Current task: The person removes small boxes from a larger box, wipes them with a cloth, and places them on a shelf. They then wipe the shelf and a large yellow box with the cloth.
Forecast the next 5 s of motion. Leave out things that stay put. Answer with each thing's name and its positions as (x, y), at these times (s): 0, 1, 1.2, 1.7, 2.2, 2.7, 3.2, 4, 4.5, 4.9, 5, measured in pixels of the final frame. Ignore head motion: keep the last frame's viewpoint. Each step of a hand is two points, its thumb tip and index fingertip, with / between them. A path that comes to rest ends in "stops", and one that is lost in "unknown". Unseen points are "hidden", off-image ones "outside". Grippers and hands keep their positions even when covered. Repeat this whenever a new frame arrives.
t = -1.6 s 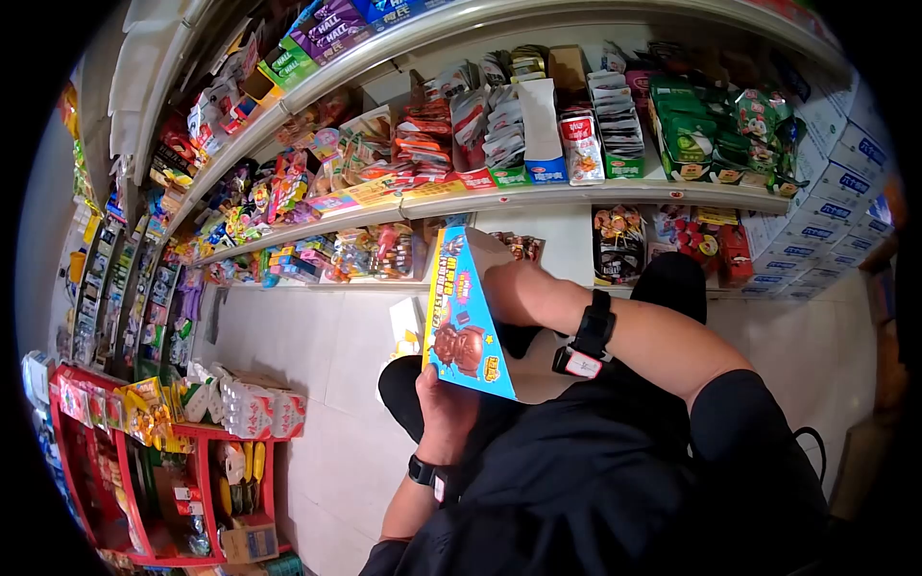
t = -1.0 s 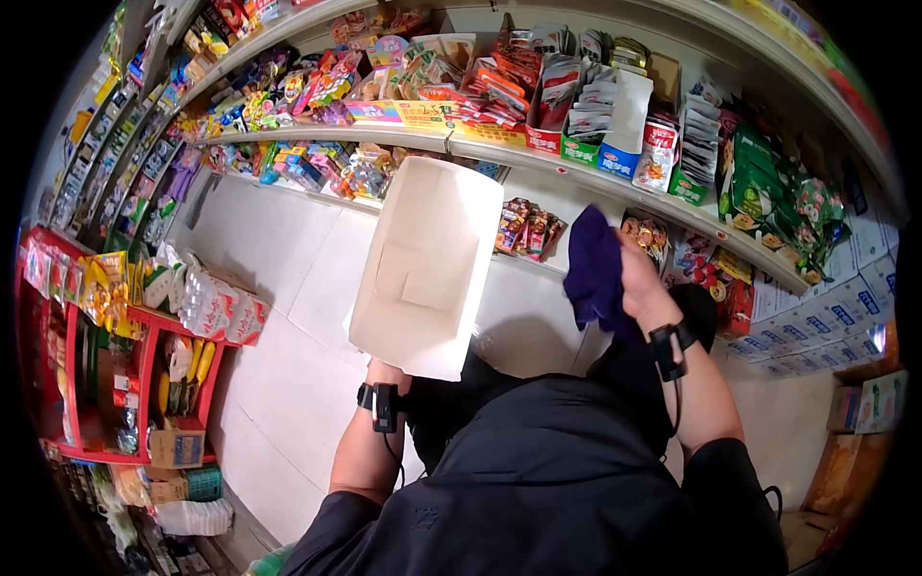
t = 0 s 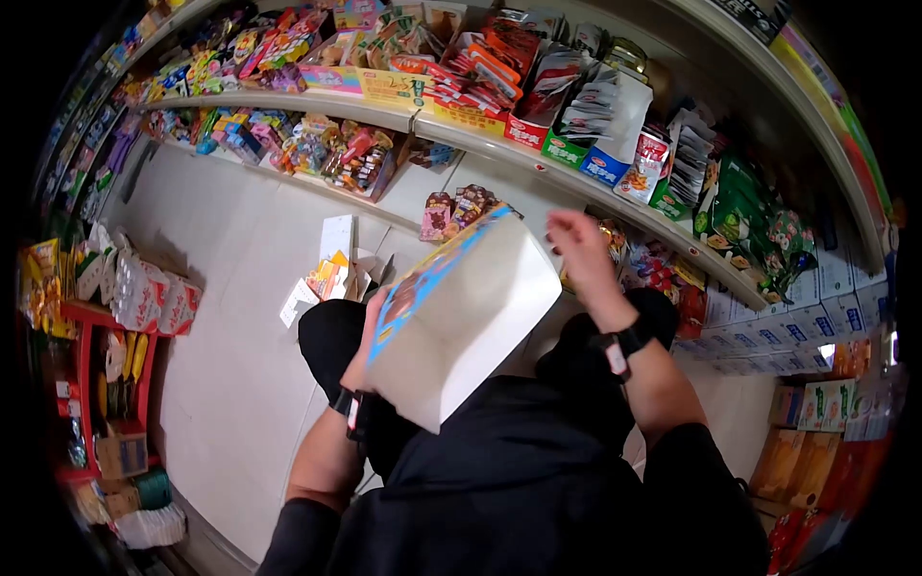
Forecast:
blue cardboard display box with white interior: hidden (548, 228) (545, 228) (539, 228) (520, 204) (520, 204) (520, 204) (520, 204) (514, 211) (516, 216) (509, 223)
purple cloth: hidden hidden (479, 281) (458, 285) (452, 296) (446, 234) (477, 253) (483, 253) (461, 260) (435, 274) (420, 270)
orange and purple snack box: hidden (461, 212) (461, 212) (461, 212) (455, 212) (487, 196) (517, 252) (565, 221) (557, 210) (540, 249) (536, 249)
right hand: (543, 230)/(538, 215) (574, 235)/(578, 236) (569, 234)/(574, 237) (561, 238)/(572, 247) (463, 248)/(451, 216) (501, 215)/(494, 194) (536, 246)/(536, 231) (575, 221)/(580, 211) (583, 218)/(588, 215) (585, 222)/(586, 221) (579, 234)/(577, 235)

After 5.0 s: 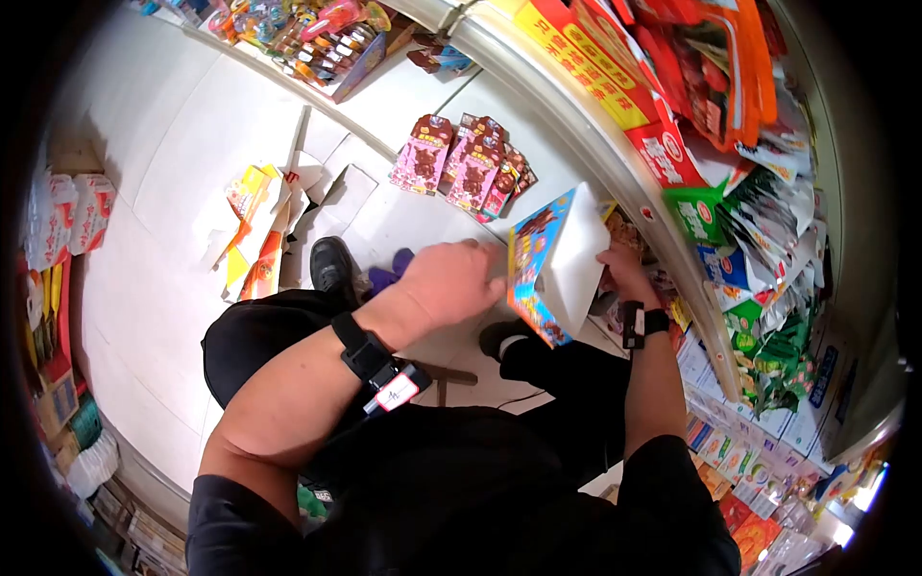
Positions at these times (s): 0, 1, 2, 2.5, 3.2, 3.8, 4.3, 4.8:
blue cardboard display box with white interior: (558, 264) (501, 335) (463, 326) (465, 321) (490, 311) (479, 311) (484, 327) (481, 326)
purple cloth: (389, 274) (417, 320) (392, 335) (396, 329) (409, 316) (410, 315) (415, 320) (415, 321)
orange and purple snack box: (542, 237) (504, 299) (462, 274) (462, 268) (474, 253) (471, 251) (478, 259) (479, 255)
pink and brown bear snack box: (475, 168) (475, 168) (479, 167) (512, 174) (521, 251) (502, 265) (496, 283) (499, 279)
left hand: (504, 285)/(491, 265) (463, 279)/(455, 251) (433, 299)/(420, 288) (436, 293)/(422, 283) (448, 269)/(432, 264) (449, 268)/(432, 265) (455, 275)/(441, 266) (454, 276)/(440, 267)
right hand: (606, 250)/(600, 246) (529, 294)/(525, 280) (472, 184)/(503, 148) (509, 171)/(527, 132) (518, 242)/(542, 219) (508, 256)/(524, 237) (491, 261)/(502, 238) (497, 252)/(502, 231)

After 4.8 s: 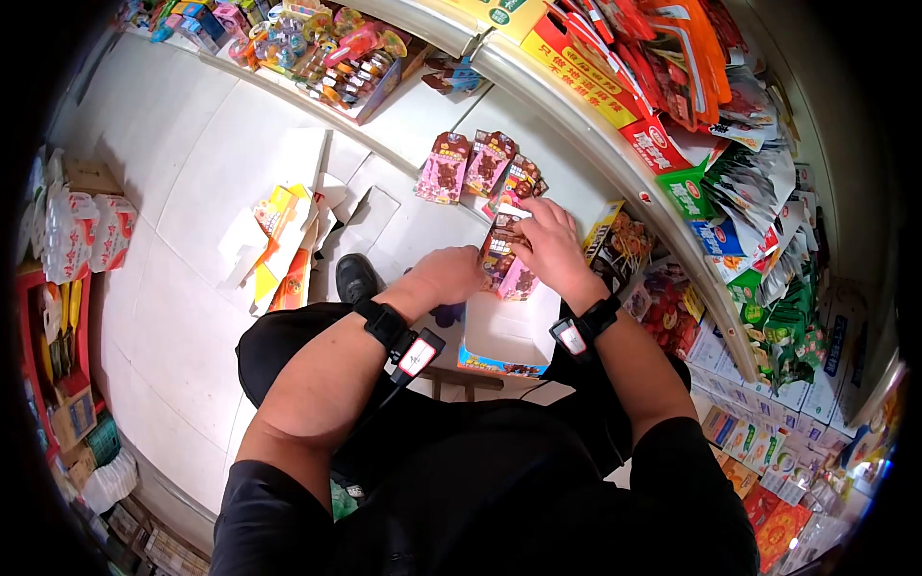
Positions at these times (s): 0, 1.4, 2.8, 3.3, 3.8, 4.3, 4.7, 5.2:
blue cardboard display box with white interior: (511, 300) (513, 297) (494, 303) (493, 299) (496, 305) (501, 298) (499, 304) (494, 295)
orange and purple snack box: (501, 249) (507, 248) (486, 255) (482, 254) (483, 245) hidden hidden hidden
pink and brown bear snack box: (520, 272) (540, 264) (513, 269) (508, 268) (513, 287) (505, 277) (515, 268) (509, 262)
teal and pink snack box: (514, 184) (514, 184) (513, 190) (515, 198) (511, 254) (485, 257) (486, 267) (480, 262)
left hand: (480, 270)/(466, 264) (481, 267)/(469, 255) (465, 277)/(450, 269) (463, 276)/(448, 269) (464, 277)/(451, 274) (473, 277)/(457, 266) (468, 284)/(451, 275) (463, 277)/(447, 272)
right hand: (517, 246)/(519, 226) (558, 229)/(563, 226) (519, 183)/(547, 159) (529, 176)/(547, 158) (539, 241)/(531, 224) (503, 247)/(502, 217) (503, 164)/(520, 148) (505, 138)/(519, 131)

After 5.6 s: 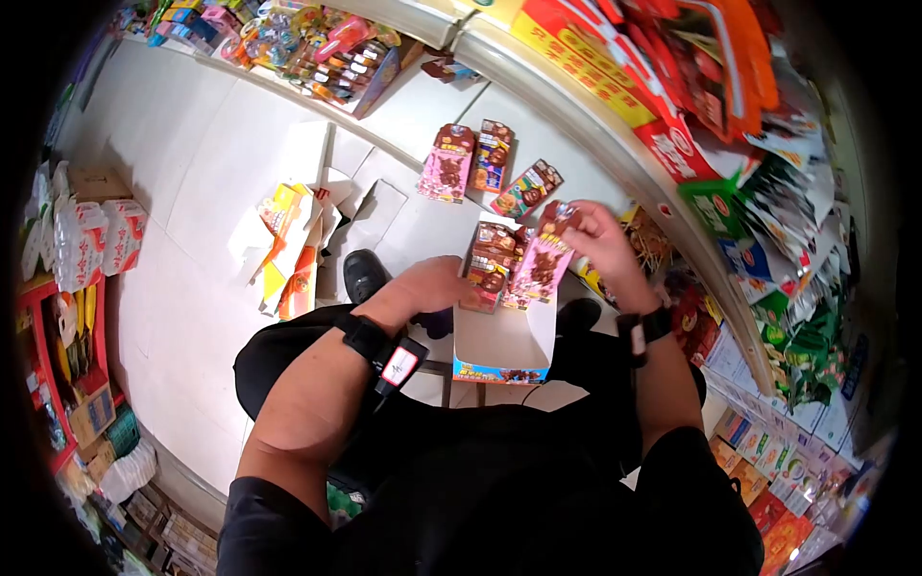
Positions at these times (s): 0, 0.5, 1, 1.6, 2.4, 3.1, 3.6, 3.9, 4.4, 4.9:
blue cardboard display box with white interior: (506, 308) (505, 306) (497, 307) (506, 309) (499, 309) (497, 304) (497, 325) (509, 294) (483, 318) (487, 301)
purple cloth: (435, 323) (434, 324) (430, 327) (436, 322) (434, 329) (429, 314) (430, 320) (438, 314) (383, 288) (427, 320)
pink and brown bear snack box: (546, 253) (520, 278) (514, 280) (524, 298) (515, 278) (521, 279) hidden hidden hidden hidden
teal and pink snack box: (527, 190) (527, 190) (528, 195) (506, 280) (481, 283) (482, 280) (487, 302) (483, 276) (476, 274) (469, 272)
orange and purple snack box: hidden hidden hidden (531, 194) (527, 191) (579, 240) (531, 317) (522, 282) (482, 308) (487, 295)
pink and brown bear snack box: (448, 163) (448, 163) (448, 163) (448, 163) (448, 163) (448, 163) (448, 163) (448, 163) (439, 170) (518, 256)
left hand: (473, 285)/(453, 278) (470, 287)/(453, 280) (465, 287)/(447, 279) (473, 288)/(457, 278) (460, 291)/(450, 281) (464, 276)/(451, 277) (469, 290)/(464, 286) (467, 277)/(455, 269) (449, 290)/(443, 289) (453, 278)/(439, 275)
right hand: (568, 227)/(566, 202) (564, 213)/(573, 198) (535, 181)/(561, 173) (520, 273)/(520, 238) (531, 170)/(568, 157) (602, 231)/(589, 197) (562, 307)/(537, 289) (547, 242)/(538, 206) (437, 153)/(461, 115) (520, 242)/(554, 183)

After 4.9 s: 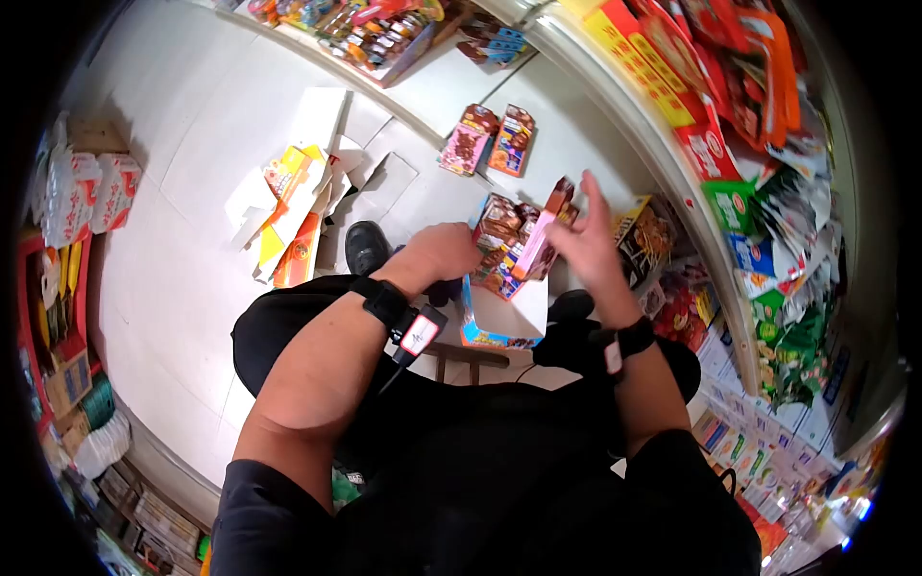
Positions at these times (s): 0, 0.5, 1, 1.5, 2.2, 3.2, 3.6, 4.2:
blue cardboard display box with white interior: (506, 276) (518, 278) (523, 269) (531, 257) (534, 255) (517, 259) (486, 276) (497, 255)
purple cloth: (444, 291) (447, 288) (453, 284) (455, 283) (445, 291) (435, 297) (380, 265) (392, 255)
teal and pink snack box: (494, 245) (502, 248) (505, 242) (513, 224) (526, 222) (507, 234) (483, 244) hidden
pink and brown bear snack box: (545, 233) (533, 265) (539, 262) (545, 249) (557, 259) (539, 264) (494, 278) (503, 260)
orange and purple snack box: (511, 141) (511, 141) (511, 141) (511, 141) (511, 141) (511, 141) (516, 140) (553, 148)
left hand: (475, 250)/(458, 247) (480, 246)/(464, 240) (483, 240)/(471, 231) (516, 252)/(483, 218) (481, 255)/(491, 214) (480, 259)/(476, 229) (453, 267)/(444, 250) (462, 252)/(451, 238)
right hand: (550, 220)/(584, 169) (569, 240)/(573, 223) (573, 244)/(560, 228) (568, 285)/(578, 238) (589, 262)/(600, 252) (567, 252)/(567, 239) (515, 138)/(538, 118) (575, 138)/(568, 138)

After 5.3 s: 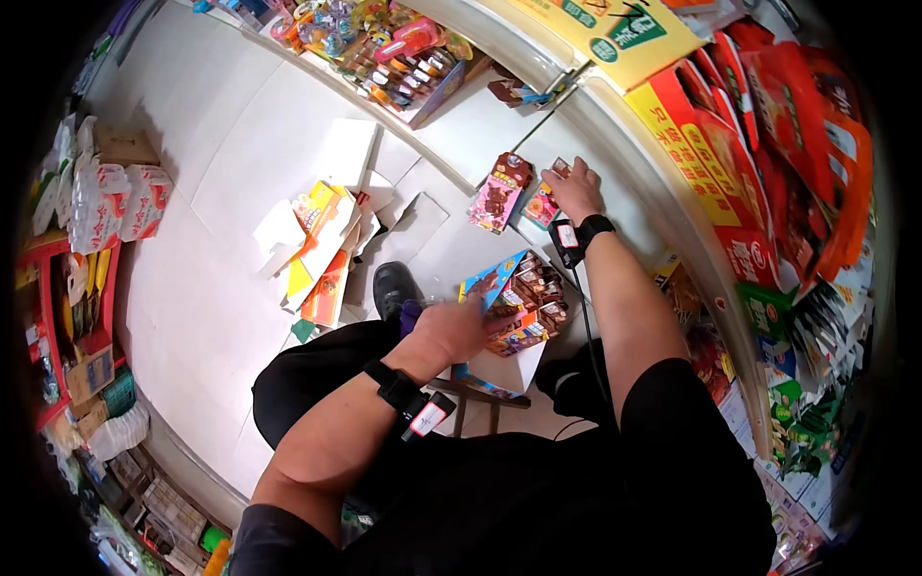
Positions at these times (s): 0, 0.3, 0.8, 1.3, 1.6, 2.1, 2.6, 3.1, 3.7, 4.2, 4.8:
blue cardboard display box with white interior: (507, 324) (507, 308) (522, 324) (502, 339) (498, 335) (495, 328) (530, 302) (523, 319) (494, 337) (508, 293) (559, 313)
purple cloth: (412, 314) (408, 308) (454, 357) (409, 329) (403, 329) (398, 325) (467, 347) (472, 350) (458, 350) (446, 349) (490, 346)
orange and purple snack box: (527, 328) (526, 312) (533, 352) hidden hidden hidden hidden hidden hidden hidden hidden
teal and pink snack box: (546, 199) (571, 197) (536, 321) (522, 348) (521, 349) (519, 340) (549, 312) (540, 329) (515, 353) (534, 306) (579, 311)
pink and brown bear snack box: (500, 192) (500, 192) (500, 192) (501, 195) (498, 196) (544, 191) (544, 254) (532, 276) (501, 316) (507, 281) hidden
blue and brown snack box: hidden hidden hidden hidden hidden (501, 193) (501, 193) (501, 193) (504, 197) (549, 182) (547, 290)
left hand: (480, 323)/(468, 295) (481, 316)/(466, 290) (489, 317)/(474, 297) (473, 330)/(462, 311) (469, 332)/(459, 313) (467, 326)/(459, 305) (500, 309)/(481, 285) (504, 311)/(490, 296) (470, 339)/(453, 325) (486, 315)/(463, 293) (529, 323)/(537, 310)
right hand: (541, 171)/(577, 157) (566, 183)/(581, 167) (550, 324)/(576, 290) (502, 191)/(531, 155) (477, 171)/(512, 148) (528, 162)/(544, 147) (546, 234)/(575, 191) (535, 238)/(562, 205) (504, 189)/(524, 164) (544, 161)/(553, 141) (585, 297)/(609, 261)

